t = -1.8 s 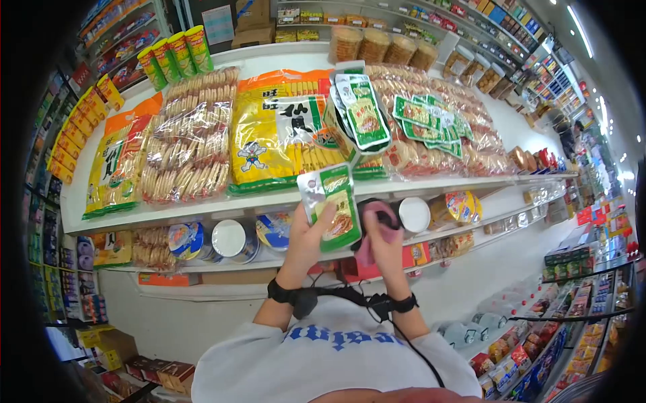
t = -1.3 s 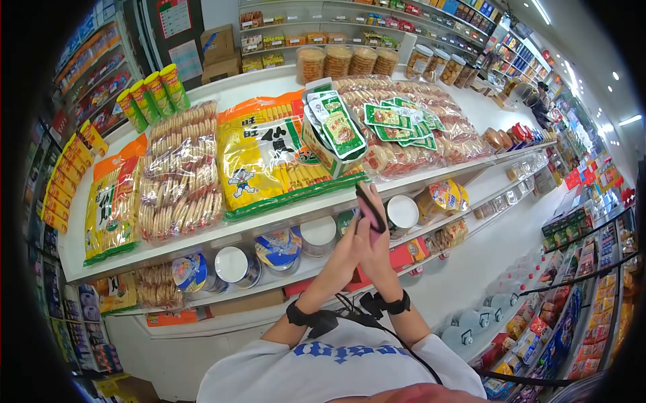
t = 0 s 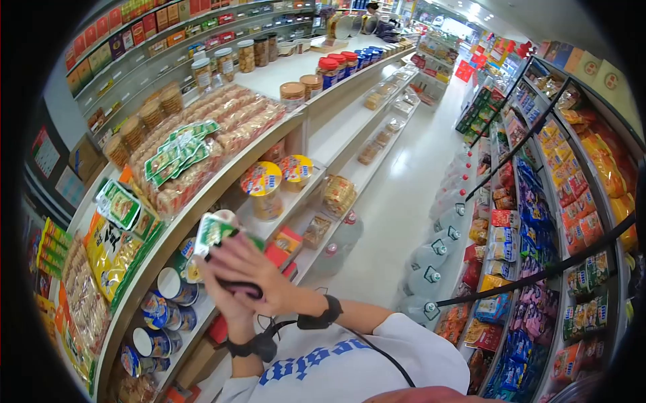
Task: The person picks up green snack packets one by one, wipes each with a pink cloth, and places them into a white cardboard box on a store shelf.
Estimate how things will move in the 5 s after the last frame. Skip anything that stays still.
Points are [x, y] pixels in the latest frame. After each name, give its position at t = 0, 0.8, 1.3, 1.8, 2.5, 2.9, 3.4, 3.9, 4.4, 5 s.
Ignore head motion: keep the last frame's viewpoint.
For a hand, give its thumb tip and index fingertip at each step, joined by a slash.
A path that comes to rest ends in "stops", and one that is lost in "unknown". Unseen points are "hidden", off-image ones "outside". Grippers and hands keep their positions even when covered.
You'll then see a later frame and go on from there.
pink cloth with black trim: [236, 268] [187, 296] [155, 292] [167, 202] [210, 222] [191, 221] [153, 278] [128, 277] [157, 290] [234, 296]
green snack packet: [220, 238] [184, 252] [180, 272] [176, 144] stops
green snack packet: [119, 206] [119, 206] [119, 206] [119, 206] [118, 205] [109, 219] [128, 273] [128, 286] [124, 271] [189, 266]
left hand: [195, 262]/[220, 236] [159, 274]/[172, 266] [125, 293]/[133, 289] [118, 278]/[123, 271] [119, 211]/[106, 219] [105, 228]/[103, 227] [116, 274]/[116, 261] [117, 295]/[127, 272] [120, 283]/[117, 263] [166, 263]/[177, 224]
right hand: [238, 295]/[214, 265] [198, 302]/[162, 273] [146, 296]/[147, 283] [159, 182]/[161, 183] [205, 209]/[207, 204] [191, 203]/[189, 203] [139, 277]/[140, 272] [128, 284]/[119, 262] [146, 299]/[143, 272] [230, 303]/[201, 272]

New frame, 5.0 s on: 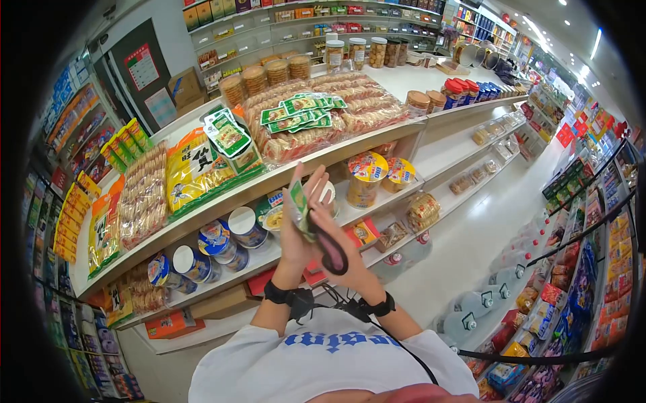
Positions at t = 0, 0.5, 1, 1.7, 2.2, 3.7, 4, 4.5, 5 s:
pink cloth with black trim: [330, 249] [349, 272] [307, 223] [242, 217] [251, 196] [280, 160] [238, 201] [208, 200] [239, 187]
green snack packet: [300, 207] [312, 208] [337, 191] [256, 201] [235, 185] [278, 97] stops
green snack packet: [228, 134] [228, 134] [228, 134] [228, 134] [228, 134] [218, 143] [222, 199] [222, 203] [222, 207]
left hand: [282, 193]/[304, 166] [314, 214]/[301, 196] [290, 196]/[315, 185] [208, 192]/[220, 187] [206, 173]/[217, 171] [206, 156]/[202, 151] [216, 192]/[219, 186] [202, 204]/[224, 194] [212, 205]/[225, 201]
right hand: [319, 254]/[313, 215] [332, 287]/[327, 242] [297, 213]/[298, 180] [231, 208]/[239, 195] [248, 204]/[244, 173] [283, 145]/[278, 149] [222, 204]/[232, 192] [204, 209]/[202, 183] [226, 193]/[231, 181]

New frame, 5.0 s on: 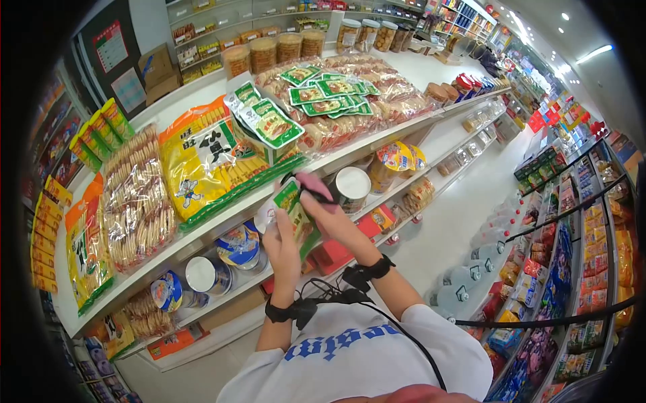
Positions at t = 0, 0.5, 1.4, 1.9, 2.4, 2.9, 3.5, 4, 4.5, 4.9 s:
pink cloth with black trim: [314, 188] [420, 218] [439, 209] [364, 235] [357, 120] [343, 165] [341, 173] [295, 222] [386, 216] [429, 236]
green snack packet: [290, 215] [381, 175] [369, 201] [313, 227] [338, 92] [305, 98] stops
green snack packet: [271, 123] [271, 123] [271, 123] [271, 123] [271, 123] [293, 133] [268, 186] [301, 192] [346, 219] [369, 218]
left hand: [281, 214]/[290, 206] [396, 195]/[401, 183] [402, 200]/[393, 194] [299, 205]/[316, 196] [252, 187]/[264, 185] [305, 148]/[314, 134] [270, 164]/[263, 145] [273, 209]/[304, 192] [338, 211]/[327, 188] [428, 230]/[420, 210]
right hand: [301, 197]/[295, 180] [406, 232]/[421, 186] [433, 220]/[429, 197] [352, 247]/[349, 216] [353, 104]/[358, 99] [349, 142]/[338, 141] [334, 165]/[333, 155] [289, 236]/[285, 194] [366, 234]/[361, 222] [424, 248]/[424, 224]

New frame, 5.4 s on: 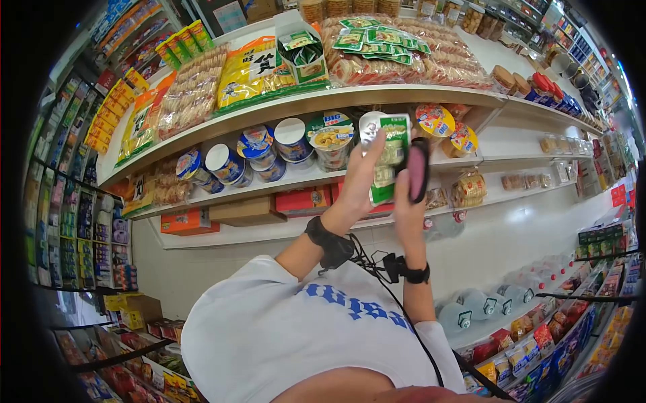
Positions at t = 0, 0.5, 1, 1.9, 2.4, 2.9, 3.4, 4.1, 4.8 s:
pink cloth with black trim: [416, 170] [357, 134] [315, 106] [343, 82] [295, 97] [251, 117] [351, 106] [425, 156] [402, 147]
green snack packet: [386, 156] [357, 123] [311, 114] [359, 42] stops
green snack packet: [298, 40] [298, 40] [298, 40] [315, 55] [274, 101] [280, 88] [334, 126] [350, 129] [366, 132]
left hand: [379, 131]/[402, 127] [331, 119]/[323, 96] [272, 89]/[286, 94] [298, 59]/[309, 46] [254, 77]/[269, 73] [236, 98]/[267, 92] [321, 117]/[323, 117] [423, 168]/[426, 177] [367, 126]/[348, 97]
right hand: [397, 175]/[407, 156] [342, 126]/[355, 115] [297, 112]/[314, 99] [361, 63]/[350, 66] [282, 101]/[288, 91] [253, 114]/[269, 83] [345, 101]/[342, 94] [423, 160]/[436, 132] [383, 146]/[394, 128]

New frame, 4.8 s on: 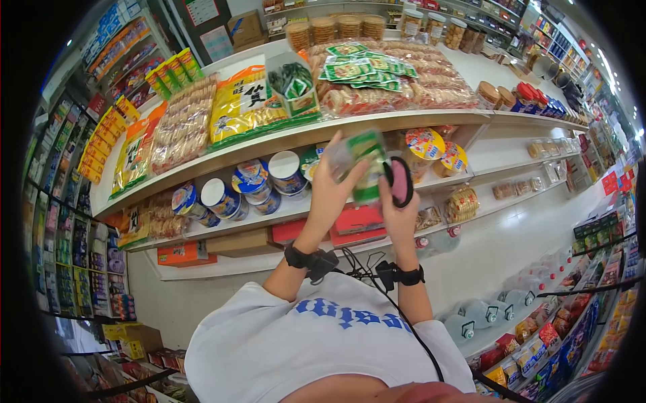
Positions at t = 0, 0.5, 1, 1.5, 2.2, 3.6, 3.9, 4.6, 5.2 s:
pink cloth with black trim: [399, 181] [296, 166] [267, 154] [332, 88] [355, 110] [328, 107] [315, 108] [270, 132] [315, 152]
green snack packet: [361, 166] [267, 159] [264, 163] [340, 67] [348, 70] stops
green snack packet: hidden hidden hidden hidden hidden [313, 129] [290, 142] [285, 170] hidden
left hand: [365, 165]/[344, 136] [240, 140]/[251, 134] [234, 133]/[245, 135] [256, 104]/[260, 105] [292, 74]/[285, 79] [288, 99]/[292, 86] [263, 103]/[272, 92] [244, 135]/[257, 130] [306, 132]/[336, 134]
right hand: [380, 183]/[389, 163] [290, 172]/[297, 156] [249, 164]/[263, 144] [333, 72]/[340, 69] [358, 100]/[361, 96] [309, 111]/[318, 98] [294, 114]/[302, 108] [261, 137]/[267, 128] [312, 163]/[314, 126]

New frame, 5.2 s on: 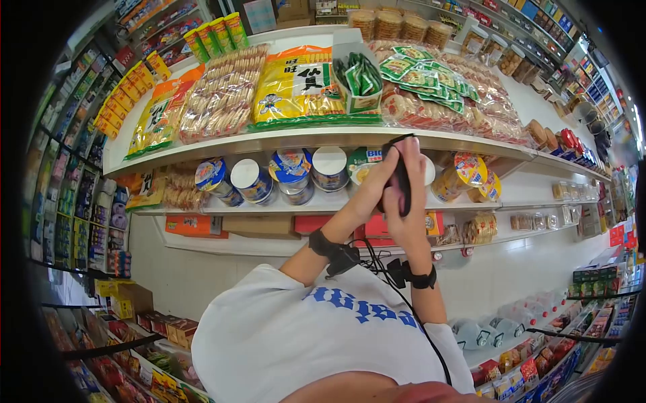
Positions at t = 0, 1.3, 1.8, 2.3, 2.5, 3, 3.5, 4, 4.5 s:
pink cloth with black trim: [400, 176] [440, 173] [413, 156] [423, 106] [421, 113] [406, 130] [334, 127] [298, 132] [398, 191]
green snack packet: hidden [334, 134] [406, 135] [402, 64] stops
green snack packet: hidden hidden hidden hidden hidden [402, 100] [326, 129] [296, 174] [374, 168]
left hand: [390, 149]/[415, 156] [326, 132]/[332, 132] [315, 123]/[324, 126] [341, 80]/[335, 71] [350, 73]/[345, 68] [383, 112]/[377, 91] [314, 107]/[334, 109] [285, 132]/[316, 132] [362, 153]/[337, 121]
right hand: [392, 186]/[406, 148] [436, 159]/[435, 157] [403, 142]/[412, 139] [431, 90]/[430, 91] [422, 105]/[425, 99] [399, 109]/[394, 107] [327, 136]/[340, 105] [300, 140]/[307, 119] [377, 193]/[386, 180]

